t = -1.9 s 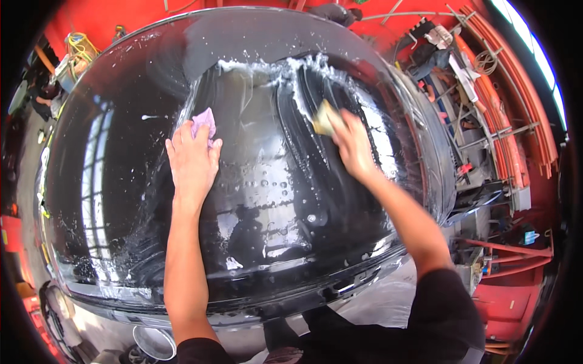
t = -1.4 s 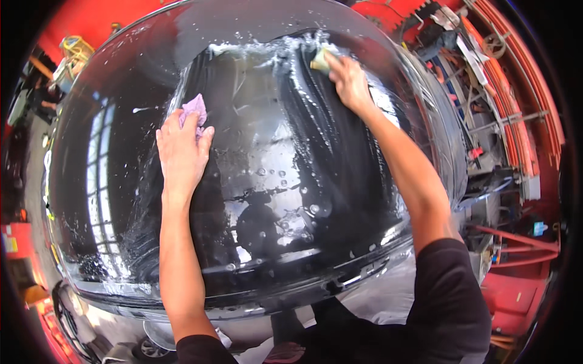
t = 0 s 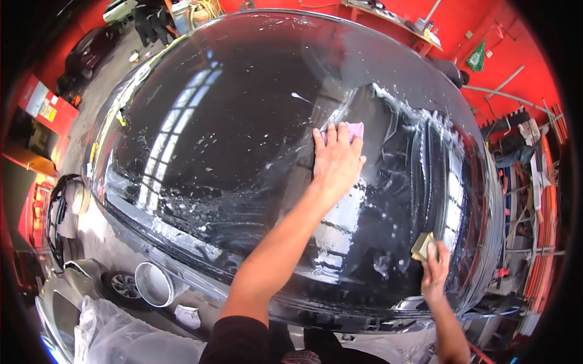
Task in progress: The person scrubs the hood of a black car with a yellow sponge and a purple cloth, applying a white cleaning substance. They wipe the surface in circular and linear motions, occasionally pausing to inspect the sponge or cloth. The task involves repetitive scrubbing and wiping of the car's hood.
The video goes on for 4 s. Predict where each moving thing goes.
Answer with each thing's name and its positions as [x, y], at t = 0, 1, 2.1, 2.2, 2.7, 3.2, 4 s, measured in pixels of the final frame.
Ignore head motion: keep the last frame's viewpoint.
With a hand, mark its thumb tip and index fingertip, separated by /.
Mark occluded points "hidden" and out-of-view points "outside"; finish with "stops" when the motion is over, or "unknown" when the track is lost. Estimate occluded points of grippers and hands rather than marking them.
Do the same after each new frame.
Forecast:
purple cloth: [350, 132] [339, 128] stops
yellow sanding sponge: [424, 248] [407, 191] [428, 162] [430, 233] [435, 185] [448, 155] [405, 252]
left hand: [359, 156]/[351, 138] [345, 152]/[338, 131] [343, 151]/[337, 129] [345, 152]/[339, 131] [339, 146]/[335, 128] [342, 146]/[338, 128] [339, 144]/[333, 124]
right hand: [428, 252]/[430, 232] [411, 207]/[412, 185] [430, 180]/[433, 163] [430, 244]/[435, 225] [435, 206]/[440, 190] [446, 174]/[451, 160] [408, 259]/[411, 243]

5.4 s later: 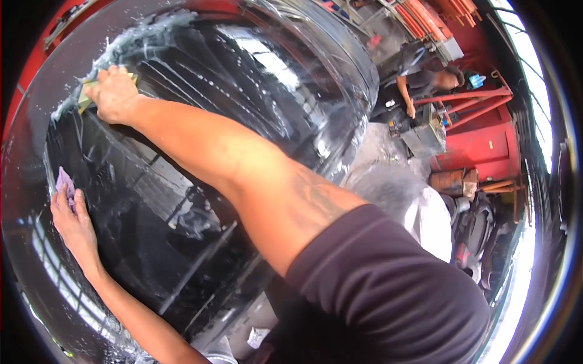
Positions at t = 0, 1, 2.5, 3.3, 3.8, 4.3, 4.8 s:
purple cloth: [65, 186] [63, 180] [54, 190] [181, 212] [314, 94] [320, 91] [218, 188]
yellow sanding sponge: [96, 91] [93, 93] [225, 154] [353, 246] [360, 258] [362, 276] [348, 280]
left hand: [71, 195]/[58, 190] [74, 189]/[60, 180] [65, 190]/[52, 185] [200, 227]/[185, 210] [315, 110]/[313, 97] [320, 108]/[316, 91] [231, 205]/[220, 184]
right hand: [100, 117]/[89, 102] [116, 95]/[94, 94] [245, 175]/[228, 157] [354, 257]/[355, 244] [361, 268]/[363, 258] [362, 284]/[364, 274] [348, 287]/[351, 278]

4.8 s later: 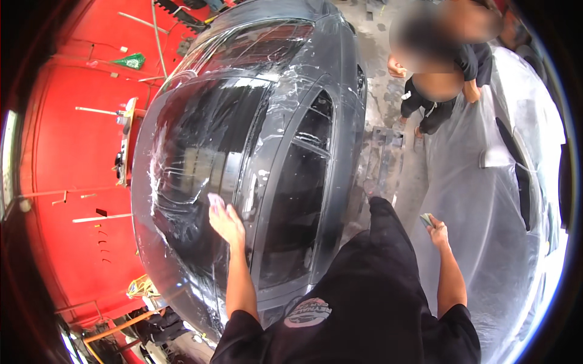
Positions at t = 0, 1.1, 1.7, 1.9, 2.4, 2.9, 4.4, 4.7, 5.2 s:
purple cloth: [216, 202] [255, 151] [296, 71] [294, 79] [246, 177] [245, 191] [246, 181] [240, 234] [243, 216]
yellow sanding sponge: [427, 220] [444, 213] [452, 234] [448, 236] [436, 206] [429, 225] [390, 184] [410, 198] [419, 207]
left hand: [229, 206]/[217, 200] [269, 160]/[258, 145] [308, 87]/[301, 71] [303, 99]/[299, 81] [267, 190]/[252, 173] [264, 200]/[251, 185] [265, 191]/[254, 181] [260, 238]/[245, 229] [265, 215]/[248, 207]
right hand: [428, 228]/[431, 216] [445, 221]/[447, 209] [453, 242]/[456, 229] [450, 244]/[452, 232] [439, 214]/[440, 202] [430, 233]/[433, 222] [391, 194]/[393, 181] [410, 208]/[412, 195] [420, 217]/[421, 204]

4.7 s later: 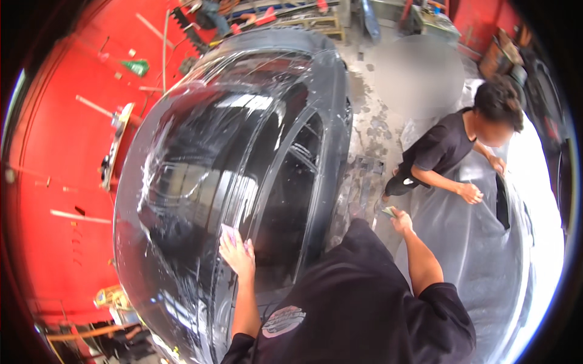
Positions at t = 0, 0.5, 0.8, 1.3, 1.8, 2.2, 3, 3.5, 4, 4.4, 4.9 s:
purple cloth: [230, 235] [234, 216] [242, 181] [219, 285] [192, 246] [225, 155] [215, 187] [261, 110] [214, 200] [194, 285] [202, 255]
yellow sanding sponge: [390, 211] [399, 220] [394, 202] [379, 181] [408, 188] [410, 197] [397, 193] [424, 199] [395, 175] [392, 187] [351, 166]
left hand: [248, 241]/[235, 230] [255, 218]/[240, 208] [265, 190]/[251, 176] [231, 285]/[217, 281] [199, 240]/[190, 241] [238, 153]/[228, 147] [226, 192]/[217, 184] [279, 104]/[270, 98] [230, 194]/[218, 187] [202, 282]/[191, 283] [215, 250]/[206, 245]
right hand: [391, 220]/[391, 208] [400, 228]/[401, 217] [397, 209]/[394, 197] [384, 187]/[379, 175] [411, 194]/[408, 182] [414, 203]/[411, 192] [401, 198]/[397, 187] [428, 204]/[424, 195] [401, 180]/[393, 170] [399, 189]/[390, 181] [357, 173]/[351, 159]

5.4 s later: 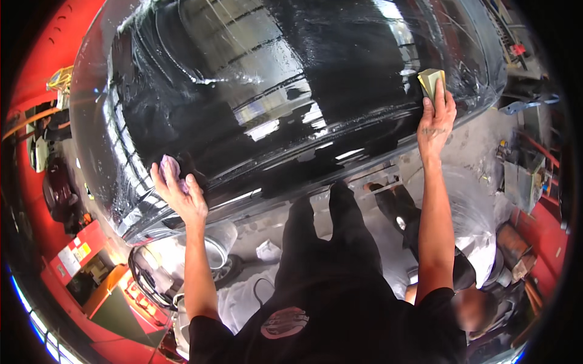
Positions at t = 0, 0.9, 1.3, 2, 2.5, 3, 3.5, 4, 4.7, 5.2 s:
purple cloth: [173, 173] [302, 102] [348, 95] [171, 184] [163, 171] [180, 183] [180, 183] [180, 183] [180, 183] [165, 172]
yellow sanding sponge: [432, 84] [430, 85] [435, 83] [439, 87] [436, 83] [433, 85] [458, 90] [441, 64] stops
left hand: [189, 174]/[166, 160] [340, 110]/[341, 84] [385, 107]/[388, 83] [183, 180]/[160, 171] [188, 175]/[163, 158] [246, 79]/[215, 56] [434, 67]/[424, 30] [373, 98]/[346, 62] [443, 119]/[437, 92] [198, 162]/[173, 153]
right hand: [428, 99]/[439, 79] [424, 99]/[435, 82] [426, 95]/[439, 80] [433, 103]/[446, 87] [431, 96]/[443, 81] [426, 98]/[438, 81] [454, 100]/[465, 89] [437, 75]/[445, 59] stops

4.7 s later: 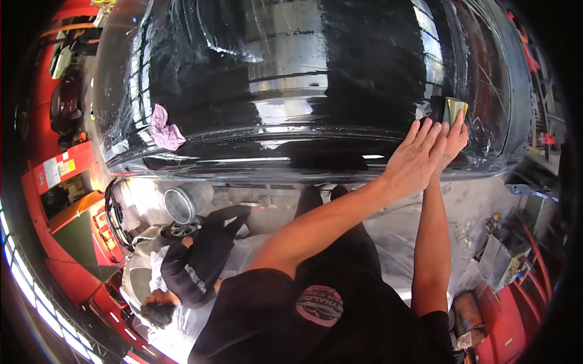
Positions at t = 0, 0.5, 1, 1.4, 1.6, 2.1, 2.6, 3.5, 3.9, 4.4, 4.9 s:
purple cloth: [165, 130] [158, 116] [160, 115] [162, 108] [161, 113] stops
yellow sanding sponge: [455, 111] [455, 108] [403, 70] [402, 67] [414, 108] [365, 101] [286, 103] [248, 104] [425, 109] [379, 89] [359, 82]
left hand: [434, 163]/[438, 136] [191, 117]/[173, 101] [180, 117]/[158, 106] [181, 111]/[165, 100] [179, 116]/[164, 107] [174, 120]/[160, 112] [175, 122]/[162, 113] [176, 117]/[163, 108] [171, 122]/[160, 112] [175, 122]/[162, 113] [182, 119]/[168, 111]
right hand: [446, 122]/[461, 111] [447, 118]/[460, 106] [407, 89]/[407, 63] [406, 87]/[407, 62] [414, 128]/[417, 105] [379, 122]/[374, 104] [307, 116]/[284, 101] [275, 121]/[257, 97] [417, 127]/[417, 110] [392, 110]/[376, 89] [383, 98]/[350, 83]

